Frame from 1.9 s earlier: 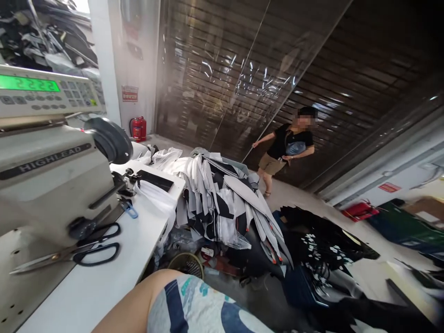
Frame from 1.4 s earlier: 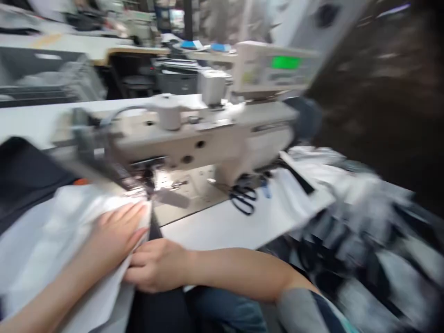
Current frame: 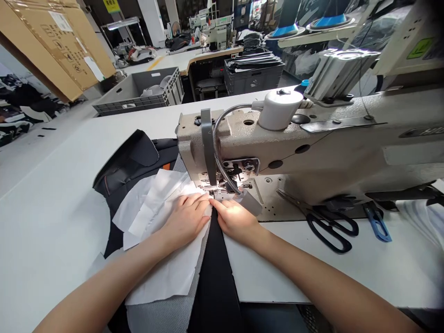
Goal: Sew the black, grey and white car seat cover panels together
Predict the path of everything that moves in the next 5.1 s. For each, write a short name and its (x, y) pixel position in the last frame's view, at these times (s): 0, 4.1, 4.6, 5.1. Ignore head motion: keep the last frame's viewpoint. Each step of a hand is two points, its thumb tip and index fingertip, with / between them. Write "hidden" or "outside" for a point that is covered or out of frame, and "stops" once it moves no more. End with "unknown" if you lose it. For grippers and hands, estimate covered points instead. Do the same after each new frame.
black, grey and white car seat cover: (163, 239) (200, 183) (200, 183) (163, 196)

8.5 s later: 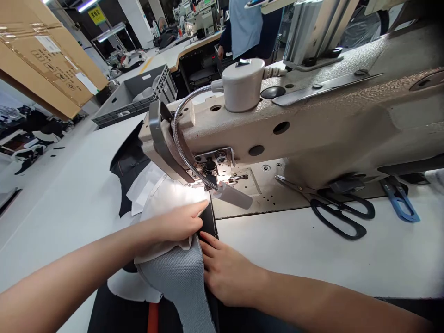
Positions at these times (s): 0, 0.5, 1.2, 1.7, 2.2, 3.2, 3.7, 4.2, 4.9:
black, grey and white car seat cover: (163, 245) (164, 236) (157, 240) (161, 241) (159, 238) (174, 211) (176, 201) (176, 215) (167, 229)
left hand: (198, 224)/(216, 206) (199, 205)/(202, 212) (186, 221)/(197, 204) (197, 232)/(201, 208) (188, 232)/(200, 207) (201, 212)/(207, 209) (179, 182)/(172, 167) (177, 199)/(175, 187) (194, 203)/(198, 212)
right hand: (200, 278)/(195, 268) (202, 249)/(197, 246) (191, 263)/(189, 254) (204, 267)/(196, 251) (205, 267)/(191, 254) (206, 236)/(193, 228) (205, 233)/(188, 231) (205, 236)/(193, 236) unknown

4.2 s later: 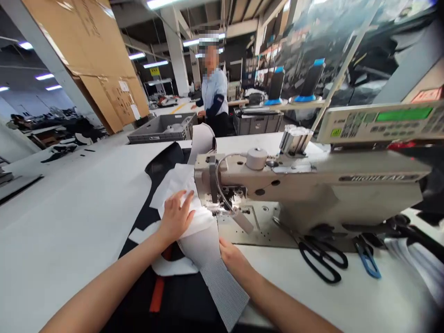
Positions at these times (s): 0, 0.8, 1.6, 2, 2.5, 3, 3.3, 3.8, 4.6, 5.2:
black, grey and white car seat cover: (177, 236) (178, 237) (177, 210) (174, 220) (178, 221) (179, 222) (176, 220) (179, 220) (180, 222) (179, 215)
left hand: (194, 216)/(194, 205) (206, 223)/(206, 232) (208, 230)/(210, 230) (203, 226)/(206, 226) (212, 227)/(210, 234) (205, 223)/(206, 223) (210, 226)/(211, 226) (201, 223)/(206, 222) (207, 238)/(215, 234) (213, 225)/(216, 226)

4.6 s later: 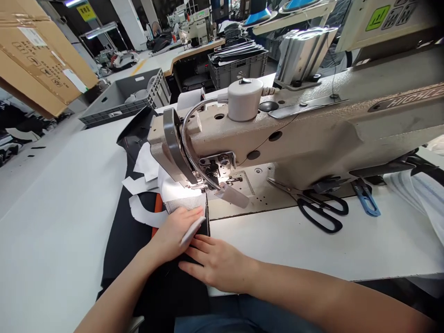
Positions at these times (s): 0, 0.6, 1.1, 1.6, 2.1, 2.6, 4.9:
black, grey and white car seat cover: (160, 213) (158, 205) (158, 202) (153, 198) (161, 194) (168, 191) (153, 171)
left hand: (196, 222)/(205, 214) (201, 205)/(206, 205) (195, 217)/(207, 207) (196, 216)/(208, 210) unknown
right hand: (192, 269)/(181, 265) (198, 266)/(186, 262) (188, 263)/(182, 258) (200, 241)/(196, 239) unknown

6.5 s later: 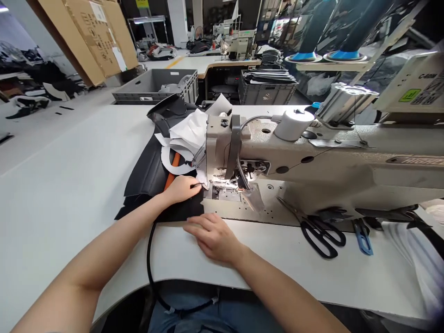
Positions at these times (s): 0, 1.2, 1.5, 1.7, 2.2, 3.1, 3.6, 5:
black, grey and white car seat cover: (170, 166) (118, 176) (82, 207) (36, 246) (93, 217) (128, 219) (129, 225) (141, 196)
left hand: (200, 186)/(195, 193) (67, 232)/(83, 226) unknown
right hand: (198, 234)/(184, 228) (206, 221)/(196, 220) (205, 224)/(194, 219) (204, 226)/(194, 207) (199, 222)/(188, 201) (211, 219)/(200, 209) (218, 218)/(205, 208) unknown

